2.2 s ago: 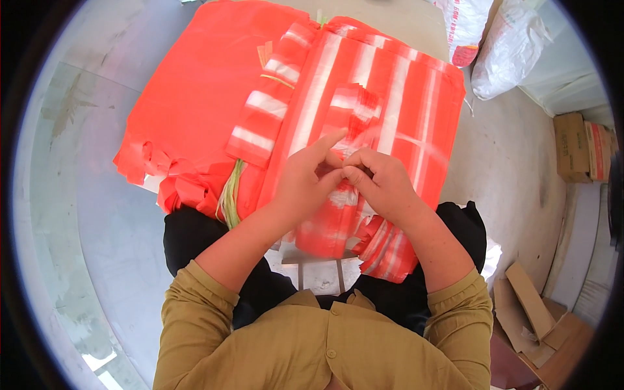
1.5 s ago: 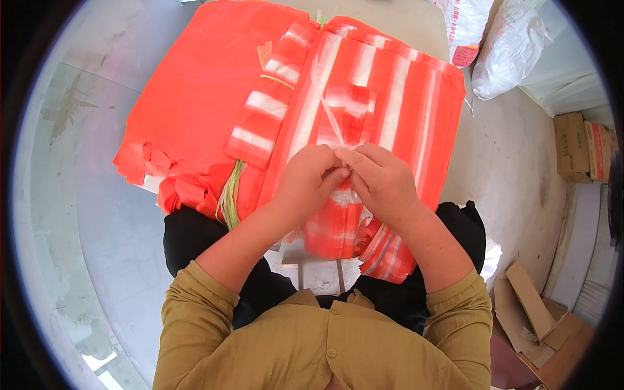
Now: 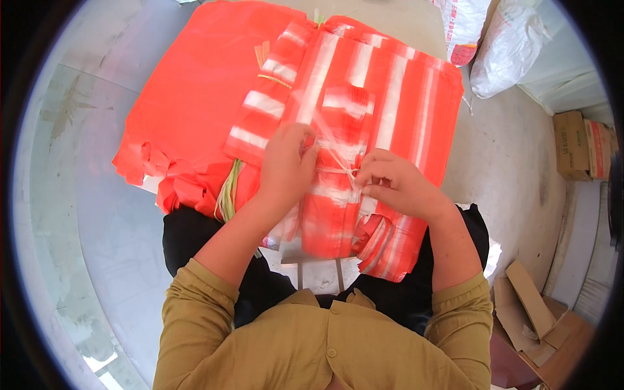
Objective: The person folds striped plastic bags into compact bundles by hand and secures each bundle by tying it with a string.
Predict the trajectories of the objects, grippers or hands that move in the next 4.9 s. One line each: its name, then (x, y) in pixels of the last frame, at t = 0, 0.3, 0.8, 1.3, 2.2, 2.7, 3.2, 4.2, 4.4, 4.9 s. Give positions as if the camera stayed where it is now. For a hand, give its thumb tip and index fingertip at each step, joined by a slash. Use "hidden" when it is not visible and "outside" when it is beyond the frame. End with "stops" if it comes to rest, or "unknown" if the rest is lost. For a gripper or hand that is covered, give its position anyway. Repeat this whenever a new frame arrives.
folded red-and-white striped bag bundle: (337, 174) (338, 173) (330, 171) (344, 169) (465, 296) (441, 268) (448, 266) (459, 265) (459, 265) hidden
pale plastic tying string: (346, 171) (346, 170) (333, 177) (347, 160) hidden hidden hidden hidden hidden hidden
left hand: (316, 145)/(311, 142) (324, 166)/(314, 160) (329, 167)/(330, 151) (310, 147)/(312, 130) (306, 157)/(316, 123) unknown
right hand: (365, 192)/(360, 182) (367, 182)/(364, 143) (362, 161)/(372, 120) (359, 171)/(371, 123) (464, 297)/(477, 287) (428, 270)/(441, 264) (434, 248)/(447, 247) (433, 270)/(435, 268) (441, 270)/(450, 264) (488, 237)/(500, 227)

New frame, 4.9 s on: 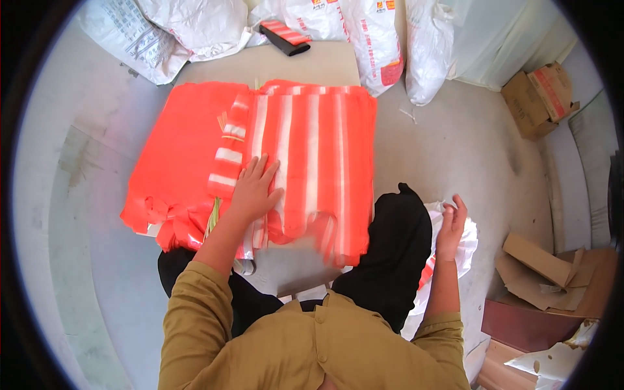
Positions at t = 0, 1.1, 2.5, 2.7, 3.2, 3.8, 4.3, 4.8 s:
left hand: (278, 190)/(274, 160) (150, 255)/(143, 247) (144, 269)/(140, 266) stops
right hand: (445, 210)/(453, 197) (316, 188)/(309, 168) (331, 164)/(331, 145) (333, 162)/(333, 144) (330, 167)/(329, 150) stops

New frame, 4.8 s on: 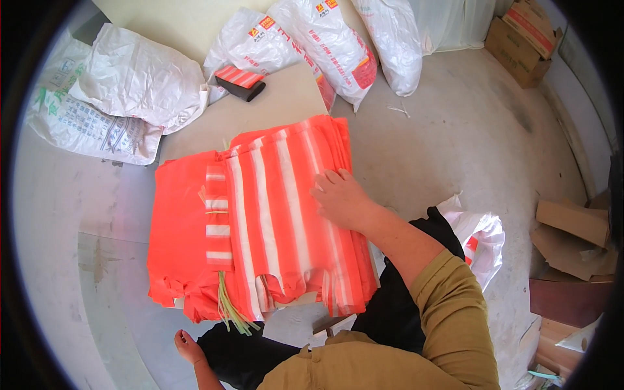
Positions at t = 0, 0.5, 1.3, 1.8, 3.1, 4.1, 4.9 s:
left hand: (182, 333)/(180, 331) (182, 333)/(181, 331) (183, 332)/(181, 331) (183, 332)/(181, 331) (186, 323)/(184, 320) (295, 297)/(295, 287) (272, 270)/(267, 262)
right hand: (322, 209)/(315, 192) (323, 209)/(315, 192) (321, 211)/(315, 191) (322, 210)/(315, 191) (283, 232)/(270, 210) (306, 256)/(304, 253) (289, 269)/(292, 261)

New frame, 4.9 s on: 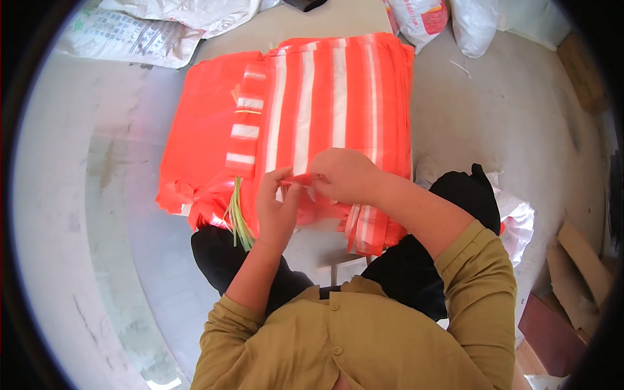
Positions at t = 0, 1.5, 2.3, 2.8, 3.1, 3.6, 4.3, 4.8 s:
left hand: (296, 185)/(292, 175) (244, 206)/(267, 199) (244, 206)/(247, 202) (255, 205)/(248, 193) (258, 205)/(253, 195) (262, 205)/(256, 193) (267, 202)/(262, 190) (260, 223)/(256, 212)
right hand: (316, 188)/(322, 179) (323, 186)/(330, 181) (327, 191)/(331, 189) (330, 192)/(333, 191) stops

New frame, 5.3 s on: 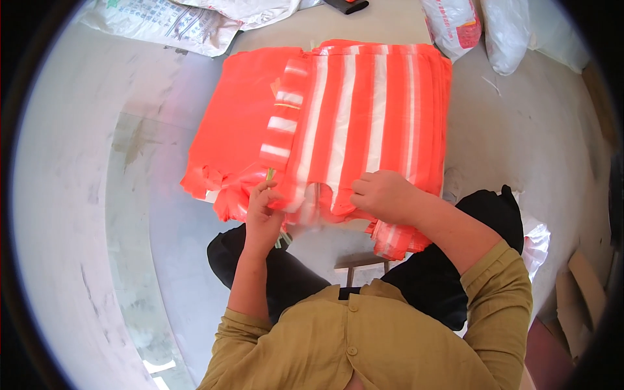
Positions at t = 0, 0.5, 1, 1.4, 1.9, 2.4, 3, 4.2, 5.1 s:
red-and-white striped plastic bag: (359, 127) (362, 122) (360, 119) (361, 118) (360, 118) (362, 118) (363, 119) (371, 121) (372, 122)
left hand: (279, 212)/(283, 197) (309, 188)/(317, 178) (320, 164)/(333, 144) (319, 172)/(335, 157) (336, 192)/(336, 180) (341, 183)/(338, 176) (338, 186)/(338, 169) (378, 194)/(403, 179) (380, 199)/(392, 180)
right hand: (365, 204)/(367, 202) (365, 208)/(368, 206) (365, 210)/(367, 207) (359, 189)/(355, 187) (361, 187)/(364, 185) (361, 182)/(362, 177) (389, 149)/(388, 144) (423, 161)/(425, 165) (418, 180)/(412, 172)

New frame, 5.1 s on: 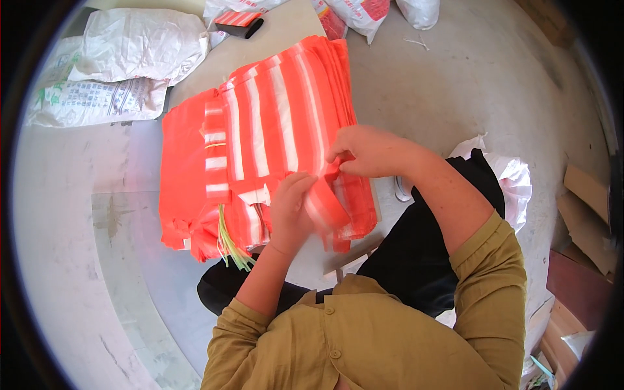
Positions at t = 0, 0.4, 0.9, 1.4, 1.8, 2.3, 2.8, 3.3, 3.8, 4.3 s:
left hand: (314, 199)/(315, 178) (306, 191)/(303, 181) (279, 184)/(281, 176) (269, 196)/(263, 176) (278, 200)/(274, 179) (279, 212)/(279, 204) (281, 220)/(282, 211) (283, 206)/(285, 197) (287, 194)/(285, 185) (284, 201)/(281, 184)
right hand: (344, 168)/(339, 162) (331, 181)/(331, 175) (293, 188)/(306, 179) (289, 164)/(295, 158) (302, 162)/(296, 152) (294, 177)/(280, 169) (294, 181)/(285, 171) (291, 183)/(294, 180) (292, 181)/(295, 180) (308, 204)/(299, 195)

